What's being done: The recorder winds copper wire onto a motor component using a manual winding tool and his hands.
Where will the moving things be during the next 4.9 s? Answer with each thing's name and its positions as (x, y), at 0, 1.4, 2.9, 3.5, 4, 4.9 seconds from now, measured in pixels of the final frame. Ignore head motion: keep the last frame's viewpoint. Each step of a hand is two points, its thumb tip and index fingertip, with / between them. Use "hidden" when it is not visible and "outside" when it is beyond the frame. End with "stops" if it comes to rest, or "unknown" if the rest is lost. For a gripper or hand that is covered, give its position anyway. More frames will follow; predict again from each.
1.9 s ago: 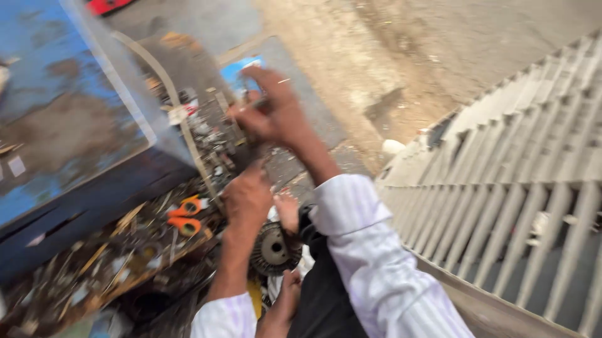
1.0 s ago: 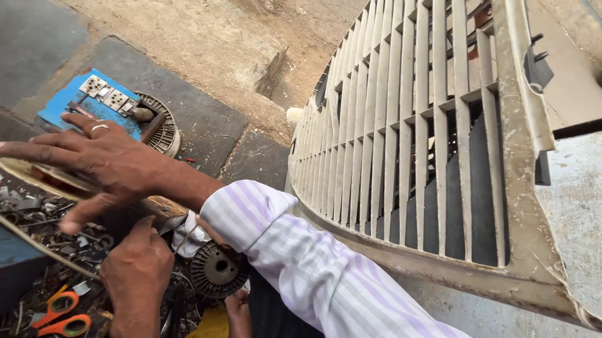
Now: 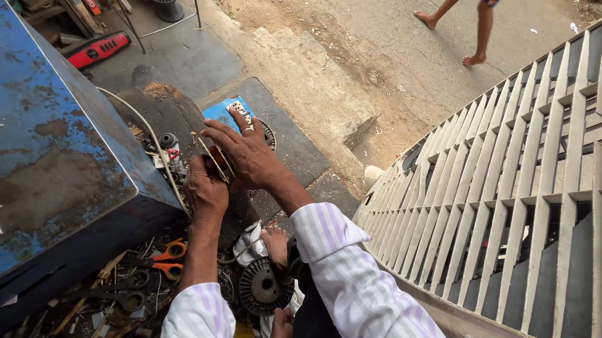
left hand: (212, 159)/(209, 161) (204, 147)/(208, 153) (192, 142)/(202, 156) (199, 149)/(207, 163) (202, 164)/(202, 170) (221, 157)/(215, 145)
right hand: (225, 186)/(203, 131) (225, 192)/(206, 134) (229, 193)/(205, 134) (228, 190)/(206, 133) (228, 189)/(205, 134) (238, 195)/(227, 127)

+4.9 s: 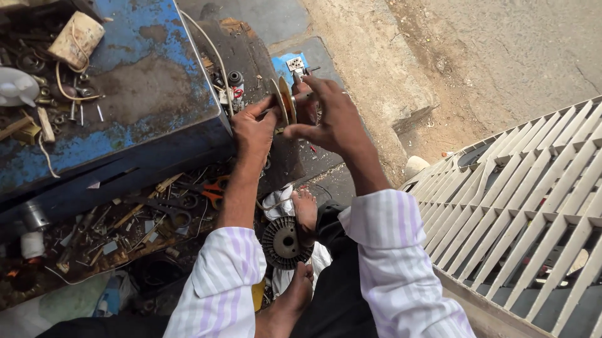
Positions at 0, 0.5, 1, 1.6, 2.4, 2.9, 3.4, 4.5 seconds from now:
large beige winding disc: (279, 101) (277, 93) (266, 100) (261, 249) (198, 307) (116, 296) hidden hidden
small beige winding disc with holes: (289, 100) (284, 90) (272, 97) (261, 261) (219, 307) (206, 316) (219, 308) (247, 272)
copper wire coil on red former: hidden hidden hidden hidden (238, 285) (232, 289) (241, 285) (203, 292)
left hand: (280, 108)/(276, 95) (281, 106)/(277, 93) (273, 120)/(263, 101) (259, 285)/(261, 262) outside/(175, 284) (164, 324)/(81, 281) unknown
right hand: (289, 149)/(298, 77) (286, 101)/(290, 86) (270, 119)/(273, 82) (301, 239)/(273, 224) (246, 276)/(229, 263) (246, 280)/(226, 263) (256, 278)/(237, 263) (293, 230)/(270, 221)

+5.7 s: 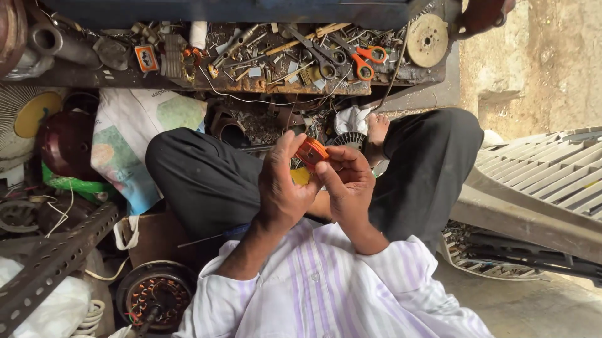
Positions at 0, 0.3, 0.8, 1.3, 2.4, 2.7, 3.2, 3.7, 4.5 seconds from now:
copper wire coil on red former: (312, 152) (326, 152) (324, 164) (332, 163) (314, 166) (316, 161) (331, 157) (346, 153) (327, 160)
left hand: (325, 166)/(289, 132) (330, 177)/(291, 127) (287, 162)/(288, 151) (317, 182)/(314, 167) (301, 177)/(295, 171) (303, 176)/(299, 172) (322, 191)/(309, 159) (299, 175)/(296, 167) (320, 171)/(318, 154)
right hand: (324, 166)/(331, 153) (339, 158)/(343, 150) (340, 163)/(342, 157) (351, 161)/(349, 154) (332, 173)/(333, 158) (336, 165)/(337, 148) (351, 158)/(344, 142) (366, 156)/(363, 136) (344, 167)/(346, 151)

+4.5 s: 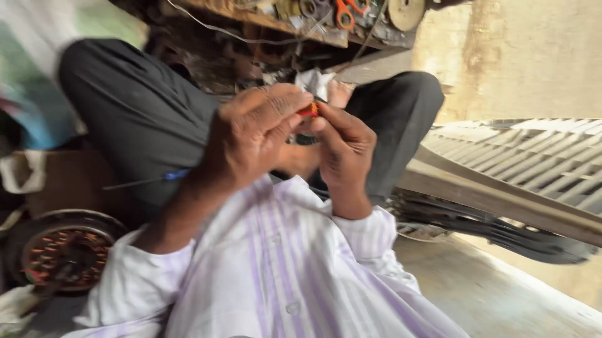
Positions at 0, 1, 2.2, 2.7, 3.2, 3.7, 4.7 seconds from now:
copper wire coil on red former: (308, 109) (283, 117) (286, 112) (290, 112) (298, 107) (294, 118) (307, 115)
left hand: (302, 116)/(304, 94) (278, 108)/(284, 95) (277, 105)/(284, 91) (293, 119)/(293, 95) (297, 115)/(292, 108) (279, 107)/(274, 107) (299, 116)/(306, 93)
right hand: (321, 123)/(325, 106) (306, 118)/(306, 108) (313, 120)/(317, 103) (310, 119)/(310, 104) (308, 122)/(313, 107) (310, 122)/(313, 109) (316, 125)/(315, 111)

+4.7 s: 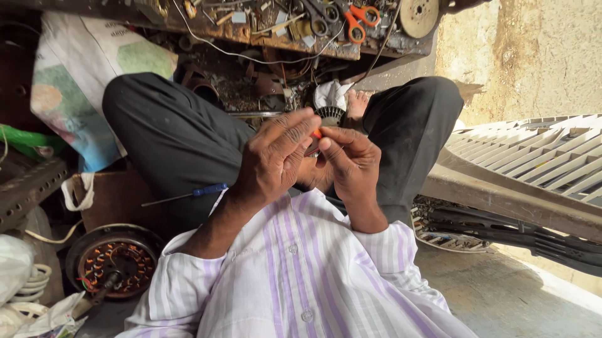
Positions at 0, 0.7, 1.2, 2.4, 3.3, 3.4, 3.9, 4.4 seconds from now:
copper wire coil on red former: (316, 134) (314, 155) (304, 177) (326, 210) (338, 130) (340, 126) (371, 124) (373, 117)
left hand: (308, 136)/(312, 115) (301, 158)/(311, 149) (293, 187)/(301, 177) (322, 230)/(334, 224) (335, 156)/(324, 118) (344, 153)/(338, 119) (366, 138)/(347, 86) (365, 130)/(352, 76)
right hand: (326, 142)/(324, 129) (322, 165)/(319, 145) (313, 180)/(307, 164) (330, 208)/(326, 194) (364, 130)/(353, 117) (368, 128)/(356, 114) (389, 133)/(382, 116) (391, 133)/(389, 116)

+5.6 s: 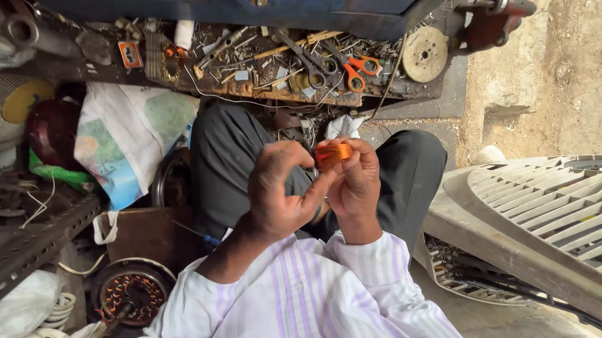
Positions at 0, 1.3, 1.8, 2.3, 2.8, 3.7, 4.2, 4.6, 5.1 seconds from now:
copper wire coil on red former: (332, 155) (333, 159) (323, 158) (321, 149) (319, 153) (321, 147) stops
left hand: (323, 166)/(299, 144) (310, 161)/(295, 115) (302, 152)/(288, 123) (316, 164)/(277, 122) (314, 161)/(270, 113) (311, 158)/(274, 113) (307, 155)/(278, 106) (306, 157)/(258, 116) (311, 160)/(274, 121)
right hand: (352, 161)/(348, 146) (355, 156)/(350, 144) (346, 159)/(343, 146) (346, 154)/(345, 140) (340, 166)/(341, 148) (337, 162)/(343, 142) (332, 162)/(340, 146) (330, 159)/(340, 145) (336, 157)/(342, 140)

